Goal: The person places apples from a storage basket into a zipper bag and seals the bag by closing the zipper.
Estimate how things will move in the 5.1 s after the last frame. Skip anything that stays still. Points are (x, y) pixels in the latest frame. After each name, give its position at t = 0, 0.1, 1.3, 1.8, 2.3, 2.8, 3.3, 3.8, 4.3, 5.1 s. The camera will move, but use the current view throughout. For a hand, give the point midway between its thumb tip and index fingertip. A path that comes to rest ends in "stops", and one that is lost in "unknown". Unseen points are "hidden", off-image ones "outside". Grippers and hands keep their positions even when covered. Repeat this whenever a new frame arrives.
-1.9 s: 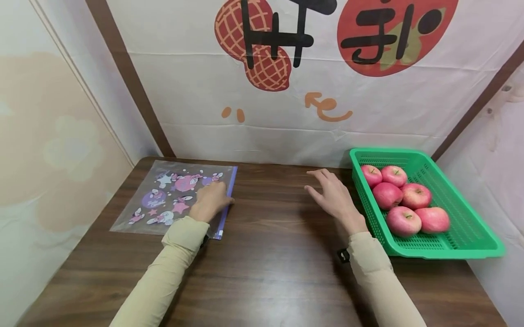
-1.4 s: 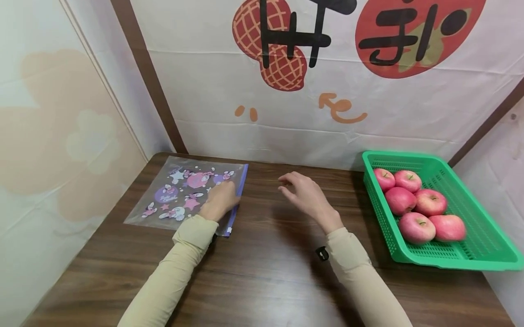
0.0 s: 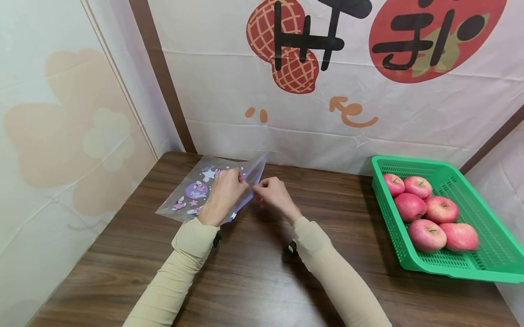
clear printed zipper bag: (209, 189) (210, 189) (244, 180) (255, 180) (266, 182) (276, 186) (283, 188) (286, 188) stops
left hand: (231, 183) (229, 178) (219, 150) (236, 158) (247, 163) (258, 168) (264, 170) (269, 170) stops
right hand: (245, 192) (248, 193) (270, 187) (282, 189) (293, 184) (334, 178) (395, 185) (423, 203) (421, 212) (414, 220)

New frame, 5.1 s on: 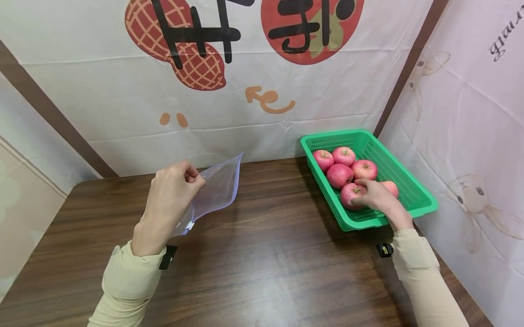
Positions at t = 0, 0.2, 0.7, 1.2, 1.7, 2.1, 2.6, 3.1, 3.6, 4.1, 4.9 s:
clear printed zipper bag: (208, 194) (208, 194) (206, 194) (207, 195) (208, 196) (211, 196) (212, 198) (208, 201) (204, 207) (205, 212) (204, 214)
pinkish red apple: (354, 196) (353, 196) (356, 187) (356, 174) (348, 164) (327, 155) (288, 156) (255, 167) (241, 175) (236, 179) (211, 202)
left hand: (186, 181) (186, 181) (185, 181) (185, 182) (187, 182) (191, 183) (191, 183) (194, 183) (197, 183) (200, 182) (204, 181)
right hand: (341, 191) (340, 192) (347, 181) (347, 170) (341, 159) (319, 152) (280, 152) (246, 164) (231, 173) (226, 176) (229, 170)

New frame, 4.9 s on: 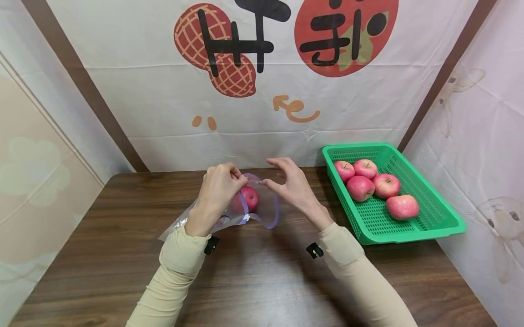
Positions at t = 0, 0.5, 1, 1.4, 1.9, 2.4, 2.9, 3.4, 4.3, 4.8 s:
pinkish red apple: (402, 207) (402, 207) (402, 207) (402, 207) (402, 207) (402, 207) (406, 203) (404, 201) (408, 197) (410, 185)
right hand: (255, 172) (286, 162) (341, 155) (379, 165) (388, 181) (391, 190) (391, 198) (390, 202) (391, 199) (395, 187)

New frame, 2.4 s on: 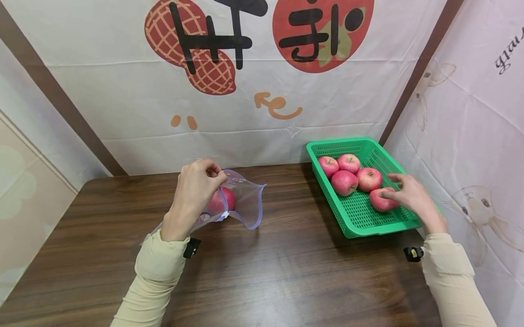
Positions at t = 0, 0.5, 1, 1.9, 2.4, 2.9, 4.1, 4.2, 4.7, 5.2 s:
pinkish red apple: (383, 200) (383, 199) (382, 198) (385, 195) (385, 182) (379, 173) (334, 161) (328, 161) (300, 165) (277, 174)
left hand: (210, 177) (213, 176) (211, 177) (212, 178) (212, 179) (213, 180) (216, 181) (216, 180) (220, 179) (222, 178)
right hand: (372, 184) (372, 192) (372, 196) (373, 193) (376, 181) (371, 173) (325, 160) (319, 161) (291, 166) (268, 175)

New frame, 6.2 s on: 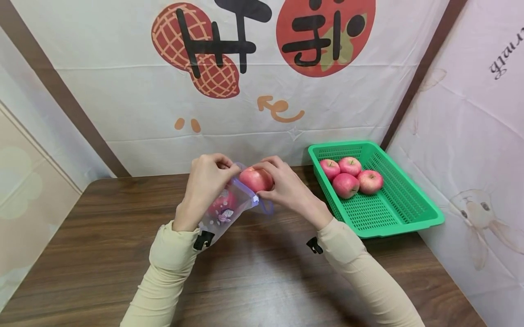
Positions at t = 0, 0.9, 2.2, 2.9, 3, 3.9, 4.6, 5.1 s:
pinkish red apple: (223, 202) (216, 209) (218, 214) stops
pinkish red apple: (256, 181) (239, 211) stops
left hand: (226, 170) (224, 172) (231, 184) stops
right hand: (244, 182) (256, 174) (311, 159) (330, 155) (331, 155) (333, 169) (329, 181) (332, 178)

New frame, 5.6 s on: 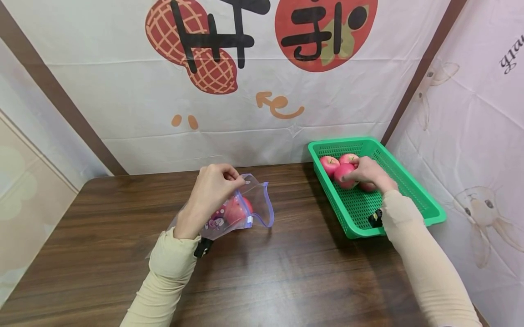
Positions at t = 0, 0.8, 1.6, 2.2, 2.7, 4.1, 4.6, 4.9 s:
dark red apple: (346, 176) (344, 166) (329, 158) (304, 160) (282, 173) (220, 230) (220, 230) hidden
right hand: (334, 172) (332, 161) (317, 152) (292, 155) (268, 168) (243, 199) (277, 171) (301, 157)

